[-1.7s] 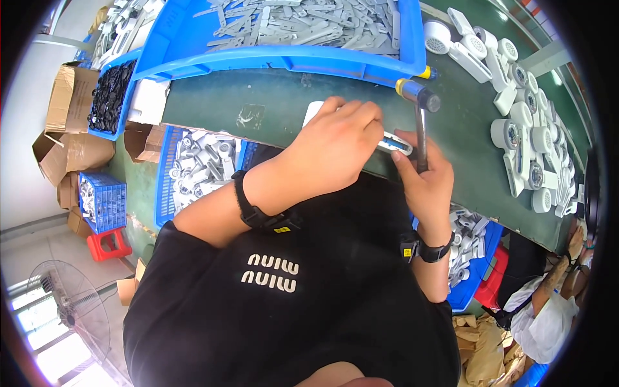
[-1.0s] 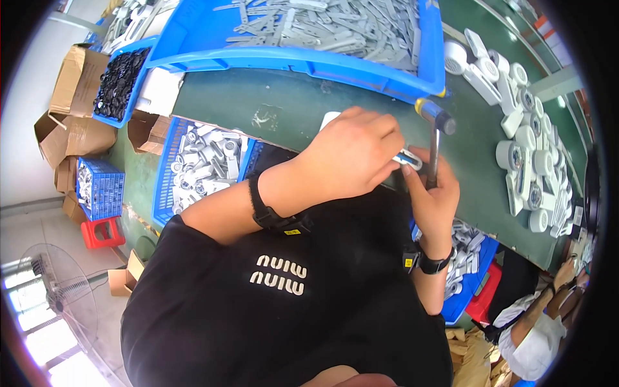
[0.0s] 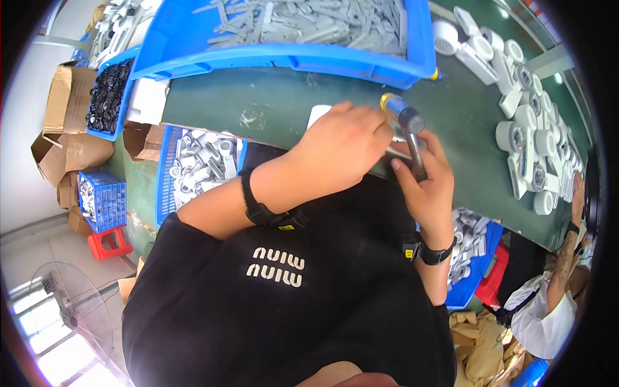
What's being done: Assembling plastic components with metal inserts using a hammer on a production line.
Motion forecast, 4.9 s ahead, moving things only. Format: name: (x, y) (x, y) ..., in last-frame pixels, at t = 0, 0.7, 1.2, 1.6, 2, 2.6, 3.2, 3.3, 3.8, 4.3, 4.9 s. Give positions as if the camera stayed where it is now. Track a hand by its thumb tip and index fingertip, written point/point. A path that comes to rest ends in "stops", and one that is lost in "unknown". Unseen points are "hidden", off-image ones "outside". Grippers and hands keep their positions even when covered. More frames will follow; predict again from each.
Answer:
mallet with yellow and black head: (411, 140) (424, 146) (461, 133) (466, 137) (471, 149) (465, 125) (441, 114) (439, 115) (434, 116) (462, 142) (488, 191)
white handheld fan body: (392, 146) (368, 136) (359, 131) (359, 131) (359, 131) (364, 131) (380, 137) (381, 139) (336, 111) (333, 115) (332, 115)
gray cover strip: hidden hidden hidden hidden (417, 81) (397, 134) (396, 136) (397, 138) (404, 140) (411, 143) (411, 143)
left hand: (376, 147)/(379, 136) (375, 149)/(379, 139) (362, 37)/(368, 27) (347, 19)/(348, 15) (400, 64)/(405, 60) (366, 134)/(370, 111) (372, 137)/(367, 130) (374, 138)/(367, 131) (389, 148)/(386, 141) stops
right hand: (401, 160)/(397, 142) (405, 163)/(403, 145) (423, 158)/(423, 138) (427, 157)/(426, 139) (430, 160)/(429, 135) (432, 140)/(428, 142) (417, 137)/(419, 138) (418, 137)/(421, 137) (415, 136)/(419, 136) (450, 169)/(460, 139) (453, 207)/(469, 177)

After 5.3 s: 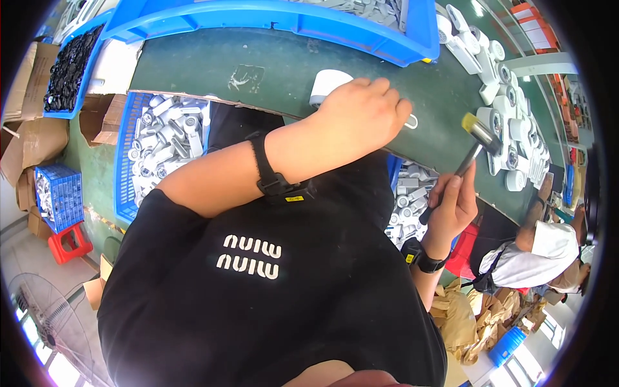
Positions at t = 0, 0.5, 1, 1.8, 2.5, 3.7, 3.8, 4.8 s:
mallet with yellow and black head: (470, 157) (429, 149) (397, 102) (417, 104) (382, 105) (437, 97) (437, 97) (470, 106)
white handheld fan body: (336, 85) (384, 81) (367, 83) (375, 84) (358, 83) (351, 94) stops
gray cover strip: (410, 120) (371, 83) (354, 82) (367, 83) (340, 83) hidden hidden hidden
left hand: (386, 121)/(384, 116) (358, 104)/(373, 76) (354, 91)/(356, 60) (353, 93)/(357, 85) (355, 92)/(340, 50) outside outside (382, 104)/(384, 89)
right hand: (454, 178)/(467, 154) (422, 169)/(430, 143) (413, 138)/(416, 106) (420, 140)/(425, 111) (395, 140)/(395, 106) (431, 126)/(436, 97) (429, 125)/(433, 96) (434, 113)/(429, 97)

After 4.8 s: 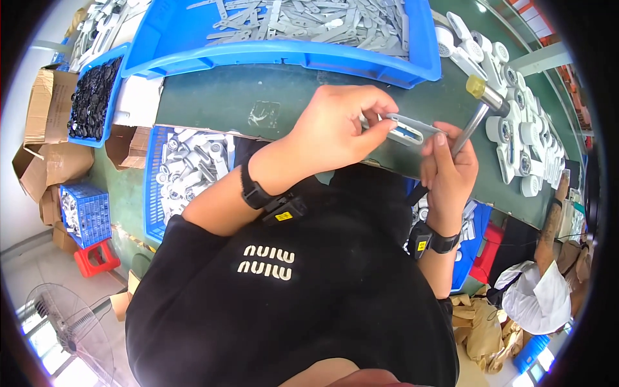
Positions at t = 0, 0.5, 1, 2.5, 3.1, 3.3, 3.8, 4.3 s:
mallet with yellow and black head: (474, 122) (453, 111) (445, 110) (483, 151) (467, 167) (481, 166) (456, 159) (439, 150)
white handheld fan body: (389, 129) (380, 130) (389, 132) (353, 106) (352, 105) (350, 105) (400, 129) (398, 126)
gray cover strip: (414, 124) (398, 124) (401, 128) (417, 136) (416, 136) (415, 136) (390, 129) (382, 126)
left hand: (388, 132)/(388, 117) (379, 130)/(389, 98) (383, 131)/(379, 120) (397, 139)/(392, 136) (398, 136)/(391, 136) (398, 134)/(397, 129) (368, 144)/(381, 136) (377, 137)/(376, 110)
right hand: (439, 134)/(435, 117) (424, 131)/(422, 128) (422, 132)/(421, 129) (462, 172)/(476, 142) (452, 190)/(465, 163) (463, 194)/(475, 167) (448, 186)/(457, 161) (438, 178)/(442, 151)

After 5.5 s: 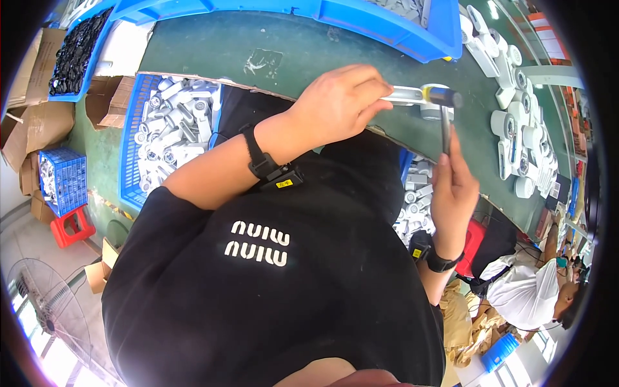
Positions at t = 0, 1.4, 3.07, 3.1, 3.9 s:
mallet with yellow and black head: (445, 122) (484, 142) (462, 105) (453, 99) (490, 126)
white handheld fan body: hidden hidden (403, 111) (394, 110) (380, 99)
right hand: (444, 158)/(451, 129) (469, 160)/(486, 145) (438, 136)/(435, 123) (427, 130)/(423, 119) (462, 128)/(457, 115)

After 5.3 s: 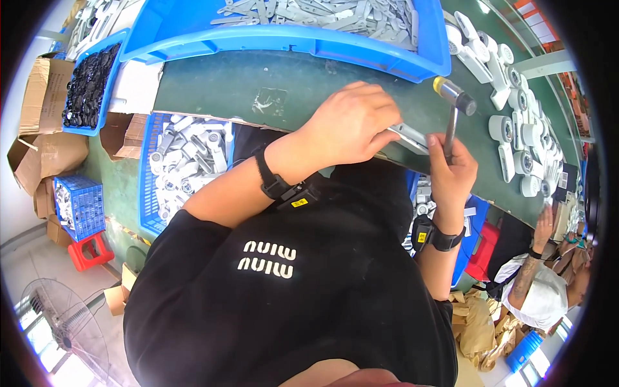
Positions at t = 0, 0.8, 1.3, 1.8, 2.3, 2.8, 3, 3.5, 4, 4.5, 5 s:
mallet with yellow and black head: (452, 121) (445, 125) (443, 123) (500, 201) (441, 167) (496, 186) (498, 182) (449, 141) (497, 180) (433, 130) (503, 169)
white handheld fan body: (399, 136) (401, 137) (361, 105) (361, 105) (358, 105) (361, 105) (366, 104) (396, 113) stops
gray cover strip: (411, 134) (409, 135) (416, 141) (422, 143) (418, 141) (424, 144) (422, 158) (382, 111) (390, 111) stops
left hand: (392, 136)/(392, 122) (390, 133)/(391, 126) (397, 142)/(403, 133) (396, 142)/(398, 135) (395, 141)/(398, 133) (398, 141)/(405, 133) (399, 147)/(408, 140) (368, 123)/(373, 88) (374, 124)/(373, 113) stops
right hand: (429, 137)/(429, 139) (424, 138)/(423, 134) (423, 138)/(422, 136) (484, 210)/(501, 178) (440, 197)/(444, 168) (481, 202)/(497, 173) (480, 196)/(499, 169) (439, 173)/(447, 137) (465, 190)/(491, 155) (442, 164)/(446, 132) (470, 177)/(488, 145)

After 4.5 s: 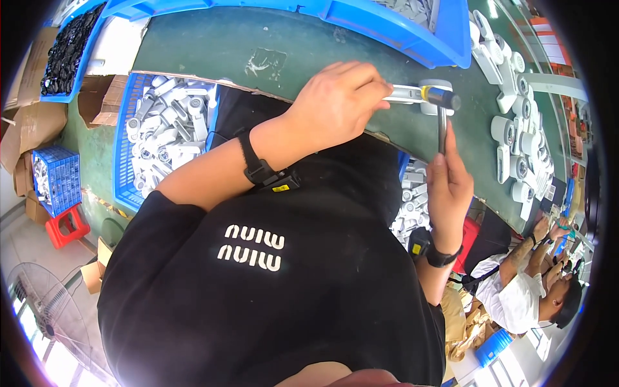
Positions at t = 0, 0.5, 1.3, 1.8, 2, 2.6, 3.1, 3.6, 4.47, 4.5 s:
mallet with yellow and black head: (442, 122) (509, 176) (461, 134) (467, 131) (468, 137) (470, 136) (493, 122) (480, 96) (456, 79) (456, 80)
white handheld fan body: (409, 95) (413, 99) (415, 100) (358, 78) (404, 97) (404, 97) (404, 97) (396, 98) stops
gray cover strip: hidden hidden hidden hidden hidden hidden (419, 102) (414, 102) (406, 97) (406, 97)
left hand: (382, 103)/(385, 92) (385, 106)/(385, 91) (375, 108)/(381, 85) (411, 118)/(425, 99) (427, 40)/(429, 32) outside (395, 94)/(401, 94) (383, 94)/(404, 62) (385, 101)/(376, 92) (384, 101)/(375, 92)
right hand: (447, 158)/(455, 126) (475, 178)/(498, 149) (450, 159)/(469, 126) (454, 152)/(467, 121) (453, 155)/(460, 122) (453, 153)/(460, 120) (454, 118)/(453, 92) (444, 105)/(442, 100) (421, 99)/(426, 97) (420, 99)/(426, 97)

